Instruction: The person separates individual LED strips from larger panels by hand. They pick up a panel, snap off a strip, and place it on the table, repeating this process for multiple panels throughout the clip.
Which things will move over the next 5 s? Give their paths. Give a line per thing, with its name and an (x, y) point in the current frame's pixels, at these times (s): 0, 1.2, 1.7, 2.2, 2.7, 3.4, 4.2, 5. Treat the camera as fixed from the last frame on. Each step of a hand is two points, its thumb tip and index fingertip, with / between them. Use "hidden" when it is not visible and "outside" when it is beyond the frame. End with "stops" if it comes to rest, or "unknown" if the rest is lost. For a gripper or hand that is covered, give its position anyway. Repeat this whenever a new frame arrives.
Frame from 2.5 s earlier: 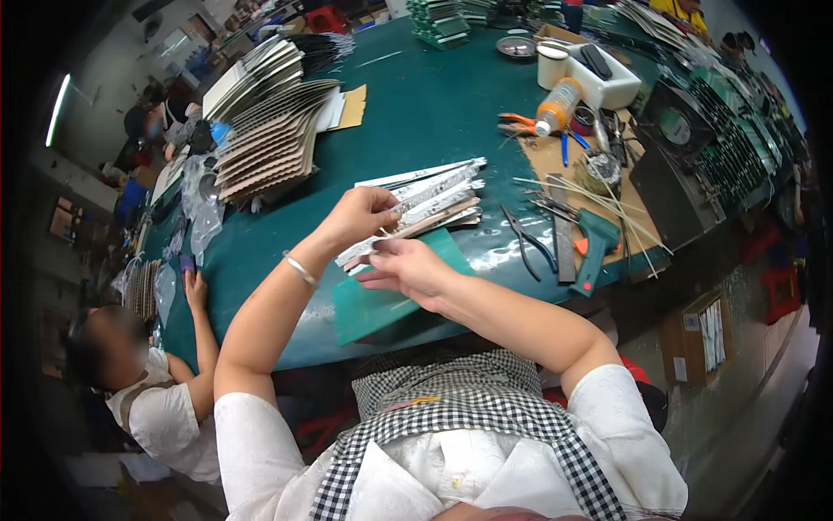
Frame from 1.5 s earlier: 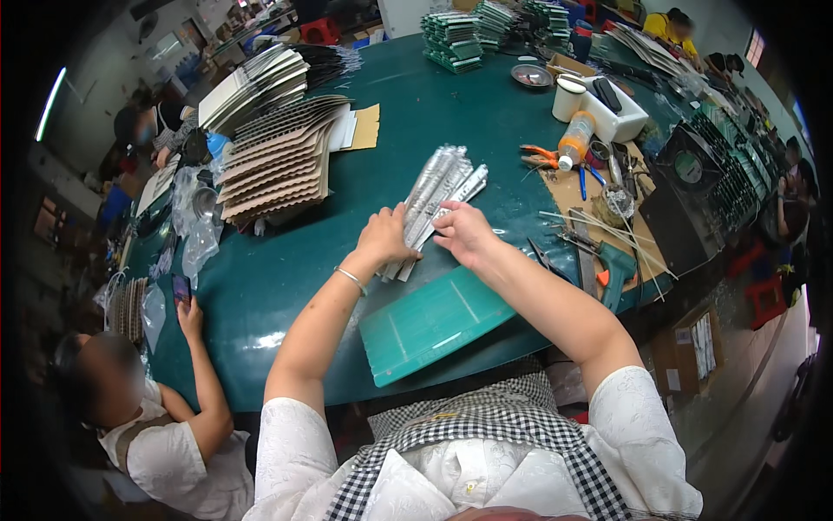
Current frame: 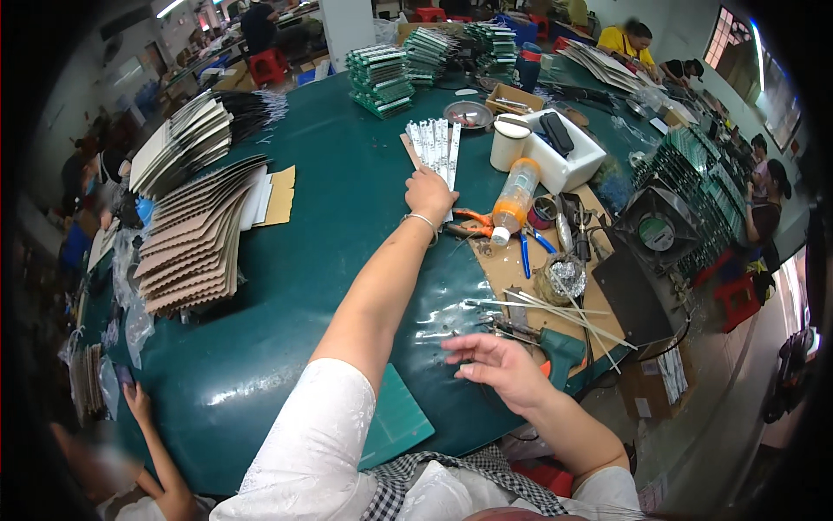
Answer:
white LED strip panel: hidden hidden hidden (198, 181) (234, 143) (275, 88) (316, 253) (346, 292)
white LED strip panel: hidden hidden hidden (206, 181) (241, 144) (312, 109) (326, 349) (342, 304)
left hand: (458, 195)/(424, 175) (237, 327)/(228, 312) (295, 372)/(286, 358) (306, 375)/(300, 369) (305, 376)/(300, 370) (301, 373)/(288, 356) (273, 328)/(250, 306) (291, 324)/(269, 307)
right hand: (466, 372)/(450, 345) outside (221, 168)/(230, 150) (225, 163)/(234, 155) (270, 111)/(277, 110) (361, 29)/(366, 37) (448, 259)/(435, 261) (415, 307)/(430, 300)

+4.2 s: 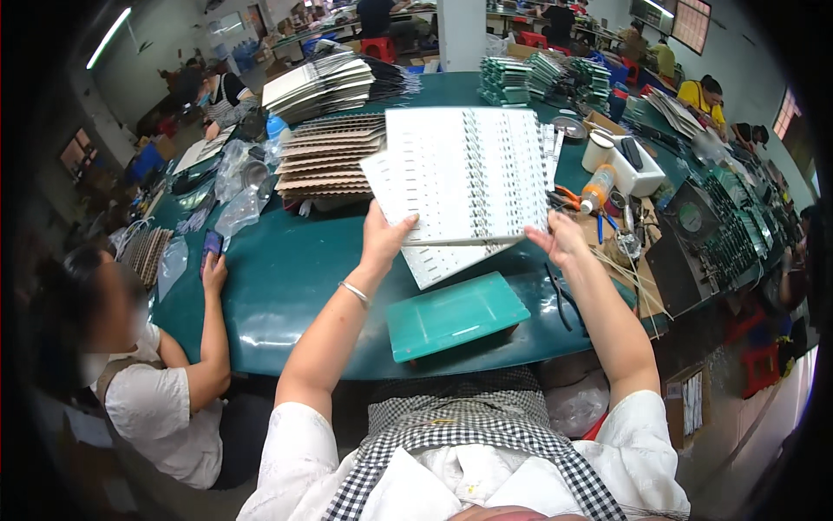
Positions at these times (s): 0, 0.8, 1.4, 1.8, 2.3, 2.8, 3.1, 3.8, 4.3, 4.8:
white LED strip panel: (466, 175) (464, 222) (469, 220) (438, 257) (441, 263) (492, 403) (470, 355) (450, 234) (341, 200) (324, 210)
white LED strip panel: (440, 258) (453, 236) stops
thin panel edge offcut: hidden hidden hidden hidden hidden hidden hidden hidden (618, 263) (596, 256)
left hand: (416, 217)/(400, 199) (407, 239)/(389, 223) (409, 240)/(387, 223) (400, 322)/(396, 296) (403, 343)/(396, 333) (412, 372)/(408, 364) (396, 346)/(396, 339) (407, 332)/(402, 305) (330, 311)/(320, 287) (317, 316)/(308, 294)
right hand: (551, 209)/(540, 210) (516, 245)/(526, 245) (526, 231)/(525, 229) (526, 274)/(524, 259) (532, 303)/(534, 284) (535, 326)/(531, 309) (540, 301)/(539, 287) (536, 281)/(529, 279) (660, 274)/(655, 274) (601, 268)/(596, 270)

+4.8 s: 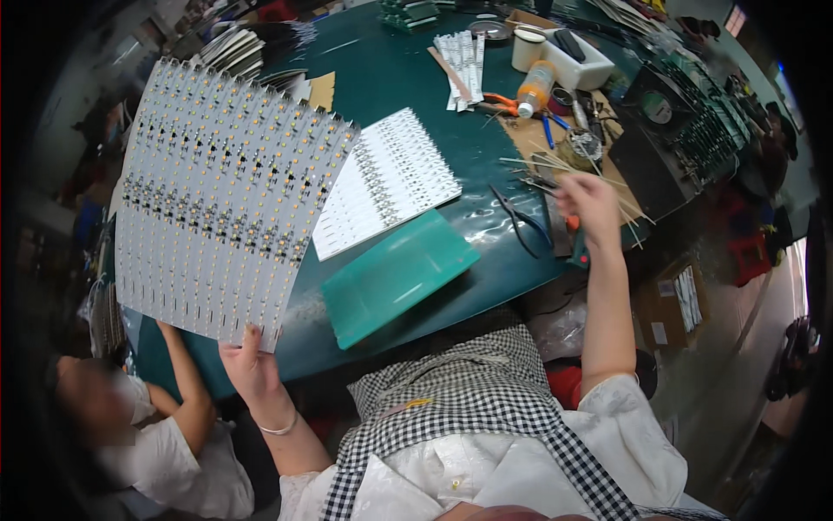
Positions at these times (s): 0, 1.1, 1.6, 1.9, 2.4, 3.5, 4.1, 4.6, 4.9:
white LED strip panel: (221, 208) (256, 196) (350, 222) (359, 212) (359, 220) (360, 217) (440, 328) (285, 192) (351, 228)
single LED strip: hidden hidden hidden hidden hidden hidden hidden (444, 166) (421, 168)
left hand: (251, 324)/(237, 302) (273, 318)/(256, 298) (336, 318)/(326, 295) (336, 309)/(326, 288) (342, 317)/(333, 300) (342, 319)/(314, 287) (341, 325)/(339, 311) (293, 310)/(274, 291) (334, 324)/(318, 300)
right hand: (561, 179)/(556, 183) (341, 206)/(345, 203) (473, 225)/(460, 200) (478, 236)/(475, 215) (486, 229)/(477, 209) (488, 236)/(492, 218) (484, 234)/(481, 223) (464, 151)/(470, 147) (470, 227)/(457, 202)

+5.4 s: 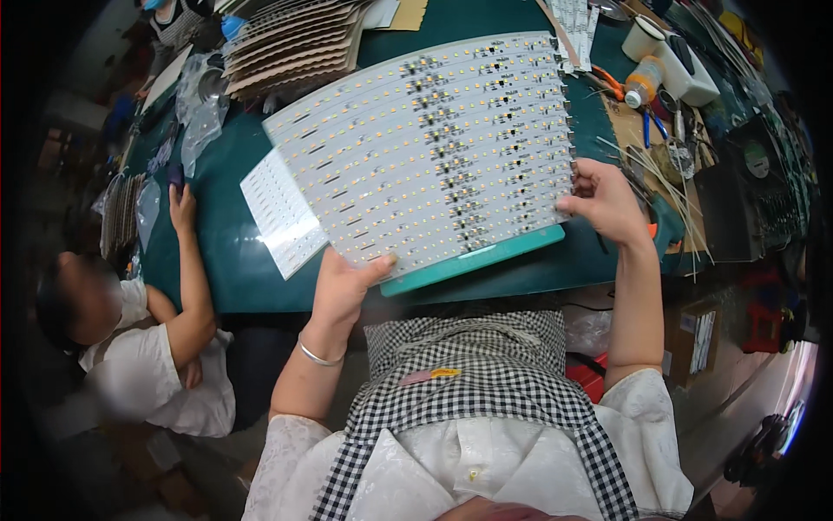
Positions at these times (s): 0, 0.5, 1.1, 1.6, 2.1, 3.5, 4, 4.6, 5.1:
white LED strip panel: (436, 154) (437, 154) (494, 321) (373, 116) (309, 154) (327, 179) stops
single LED strip: hidden hidden hidden (465, 237) (459, 238) (478, 237) (485, 239) (461, 247) (472, 245)
single LED strip: hidden hidden hidden (465, 247) (459, 249) (479, 245) (485, 245) (463, 254) (474, 251)
left hand: (396, 258)/(380, 222) (389, 265)/(371, 222) (391, 280)/(393, 266) (323, 221)/(315, 200) (283, 218)/(286, 213) (403, 269)/(403, 253) (408, 266)/(407, 261) (418, 256)/(414, 250) (440, 258)/(442, 249)
right hand: (561, 207)/(555, 180) (562, 212)/(559, 189) (562, 216)/(568, 208) (554, 214)/(553, 202) (551, 218)/(551, 199) (557, 219)/(556, 204) (559, 215)/(563, 209) (527, 227)/(527, 218) (526, 224)/(525, 220)

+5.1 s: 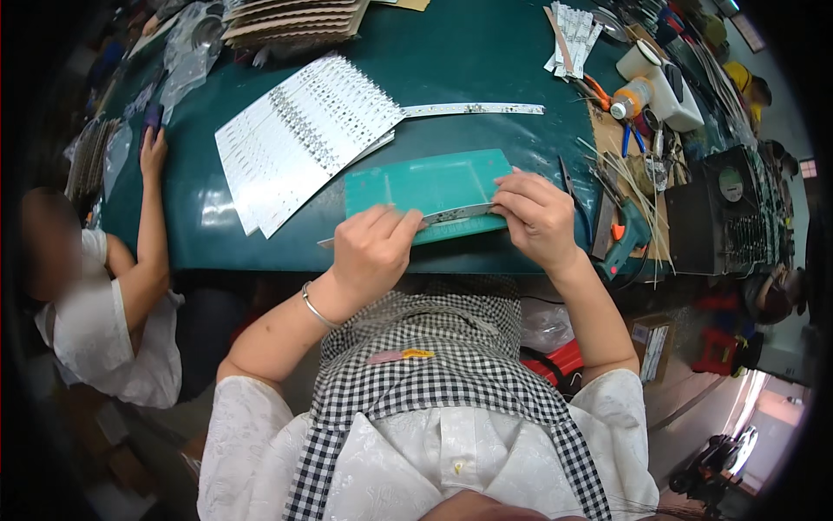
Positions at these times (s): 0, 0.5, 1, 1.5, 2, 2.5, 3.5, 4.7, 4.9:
white LED strip panel: (307, 138) (307, 138) (307, 138) (307, 138) (307, 134) (339, 87) (422, 138) (431, 160) (423, 231)
single LED strip: (449, 212) (449, 207) (435, 152) (442, 58) (482, 58) stops
single LED strip: (449, 219) (449, 215) (447, 177) (450, 73) (478, 75) stops
left hand: (412, 225)/(416, 214) (383, 219)/(386, 193) (375, 179)/(376, 150) (255, 217)/(233, 204) (264, 225)/(253, 213) (256, 204)/(247, 175) (354, 213)/(334, 174) (361, 231)/(350, 204) (362, 241)/(356, 226)
right hand: (502, 202)/(502, 197) (514, 190)/(514, 186) (516, 164)/(510, 156) (503, 81)/(500, 74) (382, 108)/(382, 95) (472, 98)/(467, 77) (534, 185)/(539, 154) (536, 202)/(543, 180) (536, 202)/(540, 193)

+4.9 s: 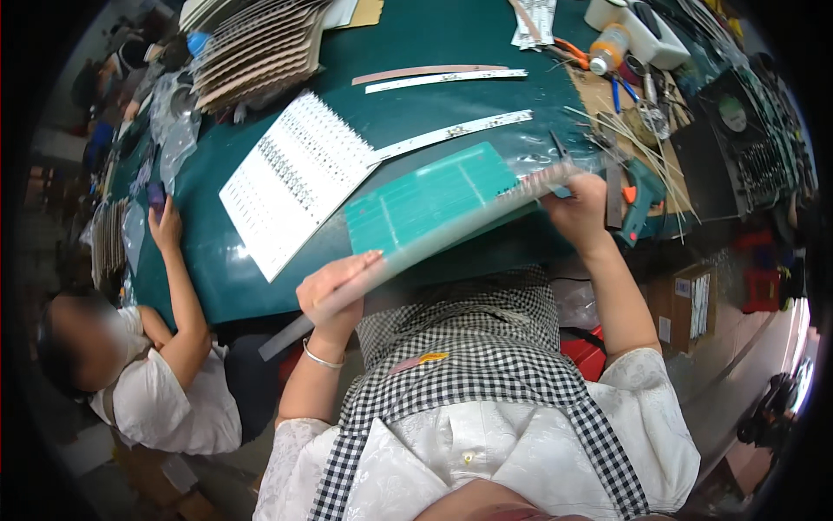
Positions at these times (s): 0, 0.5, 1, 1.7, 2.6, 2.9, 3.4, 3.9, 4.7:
white LED strip panel: (423, 247) (375, 170) (382, 142) (405, 165) (212, 148) (345, 132) (411, 167) (422, 186) (448, 242)
single LED strip: hidden (449, 222) (519, 99) hidden (453, 119) stops
single LED strip: hidden hidden hidden hidden (442, 198) (493, 112) (458, 117) (414, 126) (414, 126)
left hand: (371, 268)/(360, 256) (319, 244)/(303, 232) (338, 239)/(313, 208) (354, 244)/(332, 215) (239, 261)/(219, 252) (307, 244)/(282, 225) (362, 247)/(340, 219) (362, 258)/(337, 230) (366, 278)/(366, 262)
right hand: (534, 188)/(535, 179) (536, 169)/(534, 160) (529, 101)/(524, 99) (525, 183)/(527, 159) (545, 153)/(544, 143) (529, 101)/(529, 97) (520, 178)/(520, 147) (530, 184)/(529, 157) (533, 188)/(533, 171)

